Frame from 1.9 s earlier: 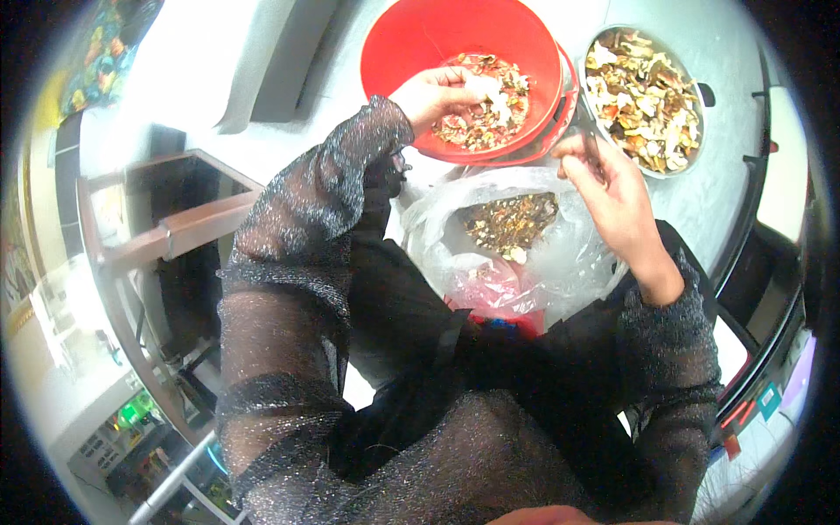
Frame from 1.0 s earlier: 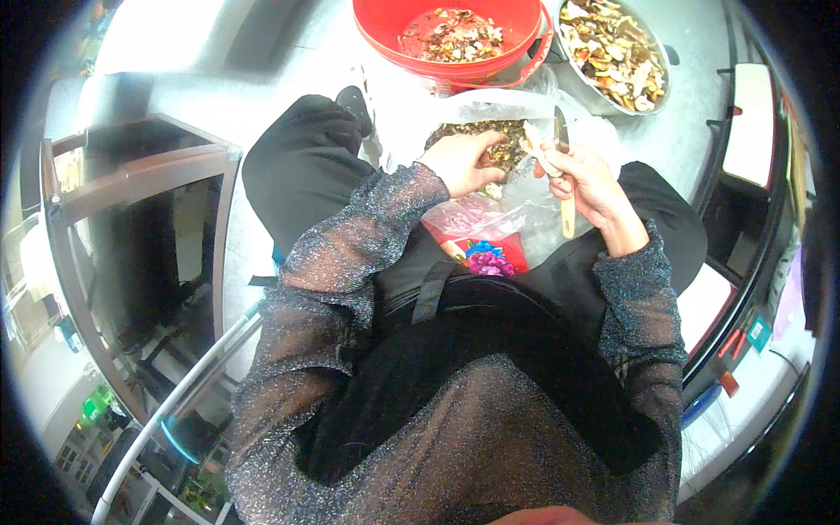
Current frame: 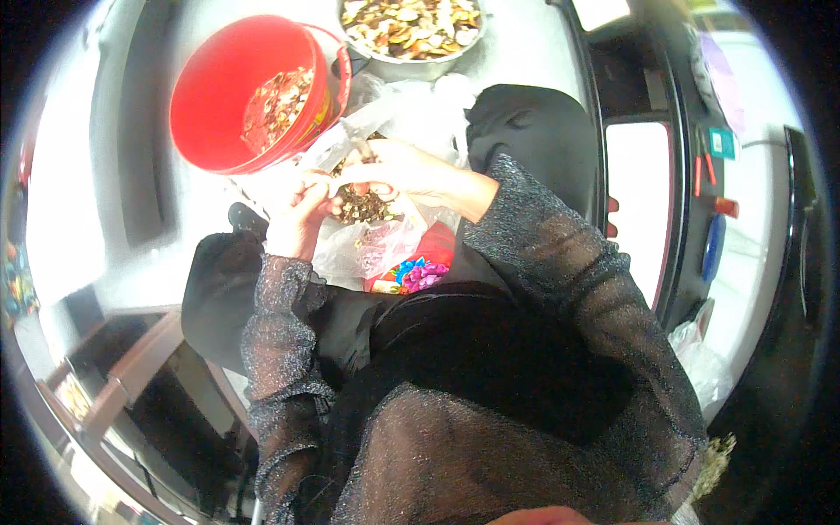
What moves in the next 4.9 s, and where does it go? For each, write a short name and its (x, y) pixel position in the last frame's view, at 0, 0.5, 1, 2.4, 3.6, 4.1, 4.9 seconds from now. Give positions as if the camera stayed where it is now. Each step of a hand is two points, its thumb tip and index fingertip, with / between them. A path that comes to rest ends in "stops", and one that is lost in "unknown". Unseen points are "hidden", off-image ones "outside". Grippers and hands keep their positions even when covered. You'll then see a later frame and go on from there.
small knife with wooden handle: (371, 160) (401, 153) (382, 141) (364, 189) (371, 190) (372, 186) (378, 163)
long white mushroom slice: (336, 181) (350, 170) (349, 175) (338, 195) (346, 190) stops
left hand: (321, 188)/(327, 178) (327, 185)/(338, 172) (332, 187)/(342, 176) (338, 191)/(346, 188) (350, 196)/(345, 189) stops
right hand: (346, 176)/(344, 180) (375, 151)/(365, 155) (359, 176)/(357, 148) (377, 194)/(366, 183) (383, 191)/(376, 184) (389, 192)/(381, 183) (371, 179)/(371, 168)

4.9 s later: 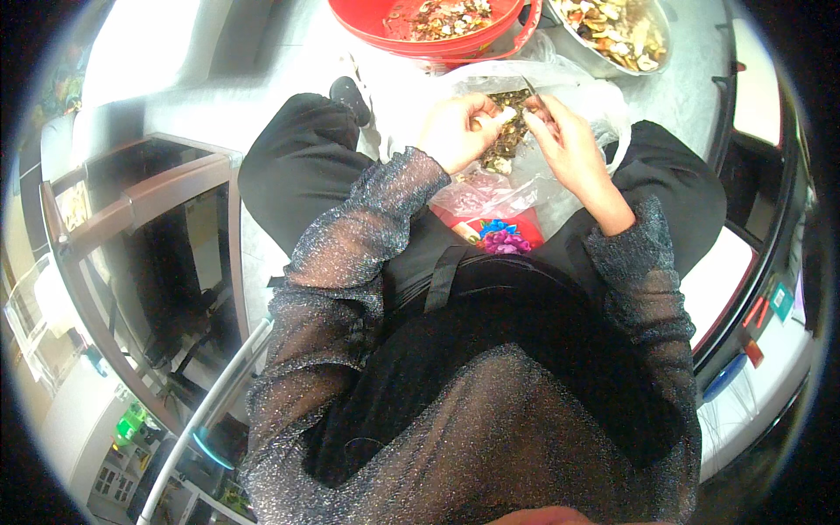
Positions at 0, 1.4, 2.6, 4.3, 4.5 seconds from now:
small knife with wooden handle: (543, 110) (558, 112) (555, 127) (635, 90) (635, 88)
long white mushroom slice: (501, 118) (505, 130) (504, 135) (640, 73) hidden
left hand: (500, 125)/(493, 118) (497, 110)/(518, 118) (500, 108)/(521, 127) (521, 128)/(512, 141) (520, 128)/(510, 140)
right hand: (531, 120)/(532, 110) (536, 105)/(526, 98) (522, 125)/(517, 114) (642, 64)/(641, 65) (637, 56)/(635, 57)

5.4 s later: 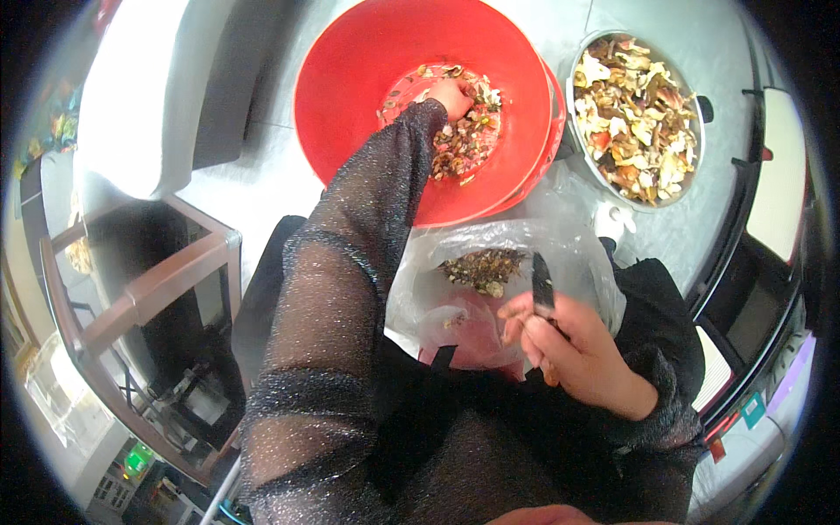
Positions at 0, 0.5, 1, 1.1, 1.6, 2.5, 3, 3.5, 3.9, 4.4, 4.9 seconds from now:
small knife with wooden handle: (545, 312) (575, 268) (560, 278) (556, 274) (512, 338) (534, 327) (530, 301) (523, 292) stops
small white mushroom piece: hidden (494, 99) (470, 141) (467, 196) (477, 337) (492, 326) (486, 316) (492, 315) (481, 300) stops
left hand: (473, 104)/(471, 96) (497, 104)/(489, 92) (466, 148)/(474, 130) (458, 208)/(468, 178) (467, 338)/(479, 326) (485, 332)/(487, 317) (473, 317)/(480, 304) (484, 324)/(487, 307) (467, 302)/(473, 287) (472, 302)/(478, 290) (475, 303)/(482, 288)
right hand: (531, 322)/(508, 316) (558, 289)/(530, 279) (540, 284)/(521, 267) (528, 292)/(516, 270) (485, 355)/(484, 325) (503, 336)/(508, 326) (512, 321)/(512, 310) (501, 318)/(506, 312) (511, 311)/(516, 305) (504, 306)/(508, 302) (502, 308)/(502, 299)

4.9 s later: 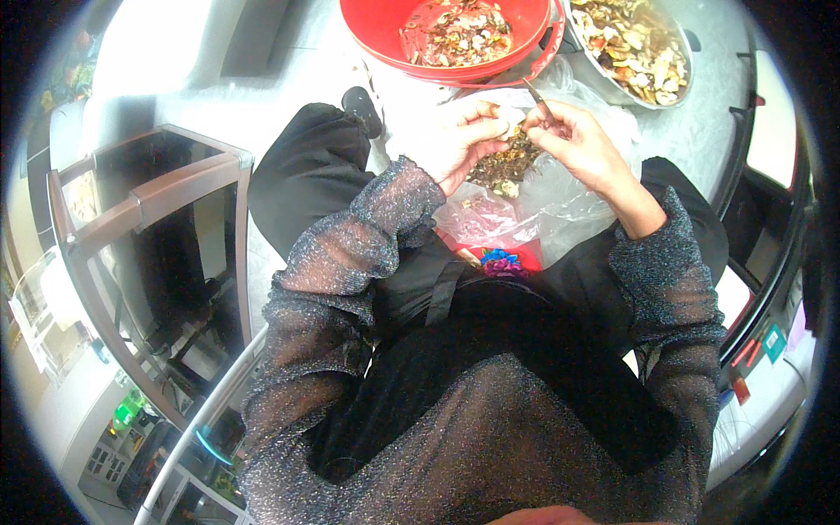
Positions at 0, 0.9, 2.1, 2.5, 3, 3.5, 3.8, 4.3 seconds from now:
small knife with wooden handle: (546, 113) (545, 116) (573, 107) (650, 70) (654, 50) (550, 138) (588, 104) (604, 77)
small white mushroom piece: (509, 121) (511, 124) (537, 118) (633, 36) hidden hidden hidden hidden
left hand: (502, 123)/(506, 113) (508, 128)/(510, 121) (524, 133)/(524, 109) (535, 138)/(535, 125) (545, 119)/(545, 110) (458, 14)/(452, 20) (449, 34)/(453, 31) (447, 49)/(453, 42)
right hand: (528, 135)/(526, 131) (527, 134)/(529, 135) (548, 116)/(551, 116) (634, 36)/(631, 38) (639, 22)/(636, 25) (537, 148)/(525, 149) (570, 120)/(556, 118) (585, 91)/(568, 83)

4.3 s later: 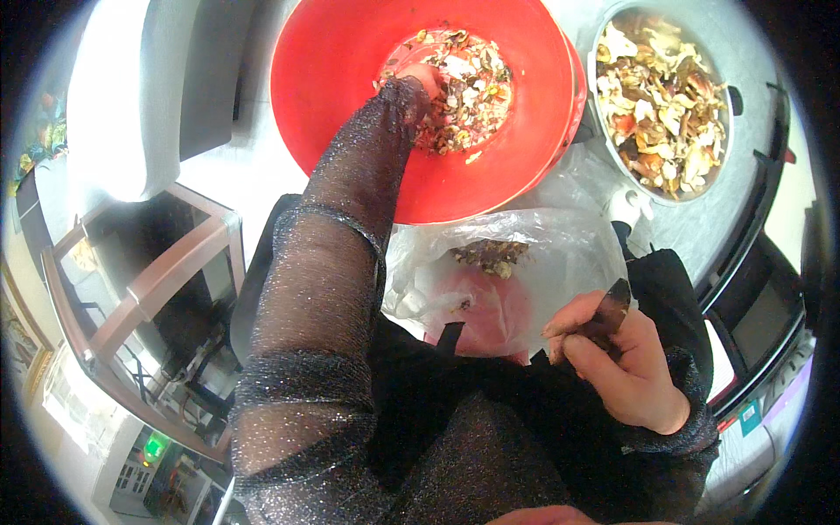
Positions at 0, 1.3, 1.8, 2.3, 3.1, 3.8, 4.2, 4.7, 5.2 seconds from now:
small knife with wooden handle: (604, 325) (611, 348) (629, 337) (616, 323) (545, 352) (564, 343) (553, 345) (555, 347) (563, 325)
yellowish-brown mushroom piece: hidden hidden hidden (424, 64) (498, 344) (522, 327) (516, 334) (511, 325) (523, 315)
left hand: (434, 92)/(442, 81) (430, 81)/(430, 73) (435, 95)/(442, 86) (428, 69)/(430, 66) (477, 341)/(495, 318) (499, 319)/(511, 312) (500, 332)/(512, 325) (498, 320)/(512, 327) (502, 327)/(505, 307)
right hand: (571, 346)/(553, 334) (572, 366)/(557, 352) (592, 355)/(576, 340) (581, 338)/(566, 326) (511, 351)/(513, 334) (535, 338)/(538, 323) (532, 339)/(530, 318) (527, 340)/(525, 325) (534, 321)/(535, 305)

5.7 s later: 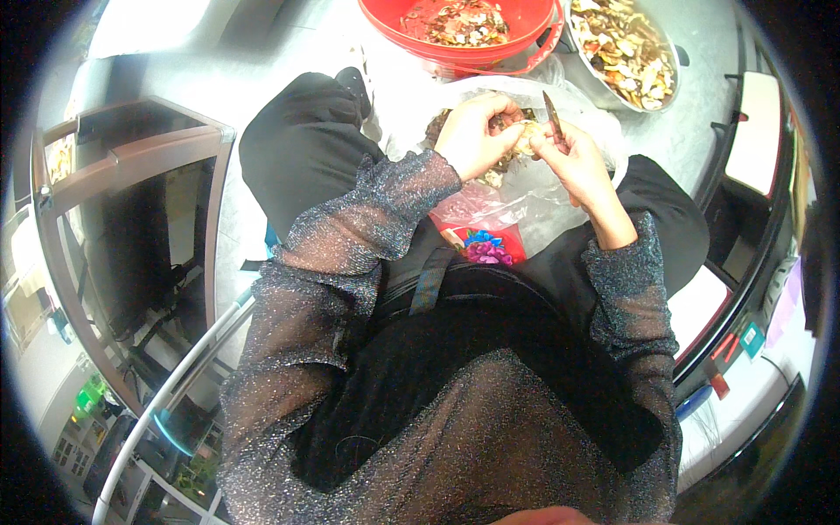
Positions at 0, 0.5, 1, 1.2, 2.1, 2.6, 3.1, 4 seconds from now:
small knife with wooden handle: (560, 142) (573, 139) (569, 140) (570, 140) (568, 145) (567, 140) (641, 90) (671, 68)
yellowish-brown mushroom piece: (530, 136) (535, 131) (531, 132) (531, 133) (536, 131) (530, 134) (617, 66) hidden
left hand: (520, 130)/(516, 122) (511, 123)/(503, 122) (519, 132)/(518, 134) (519, 125)/(521, 132) (524, 122)/(524, 128) (520, 133)/(516, 135) (534, 96)/(539, 100) (534, 117)/(541, 125)
right hand: (534, 140)/(534, 141) (544, 132)/(542, 133) (539, 136)/(538, 131) (541, 135)/(539, 131) (545, 128)/(540, 140) (539, 130)/(540, 133) (622, 64)/(620, 68) (664, 51)/(660, 54)

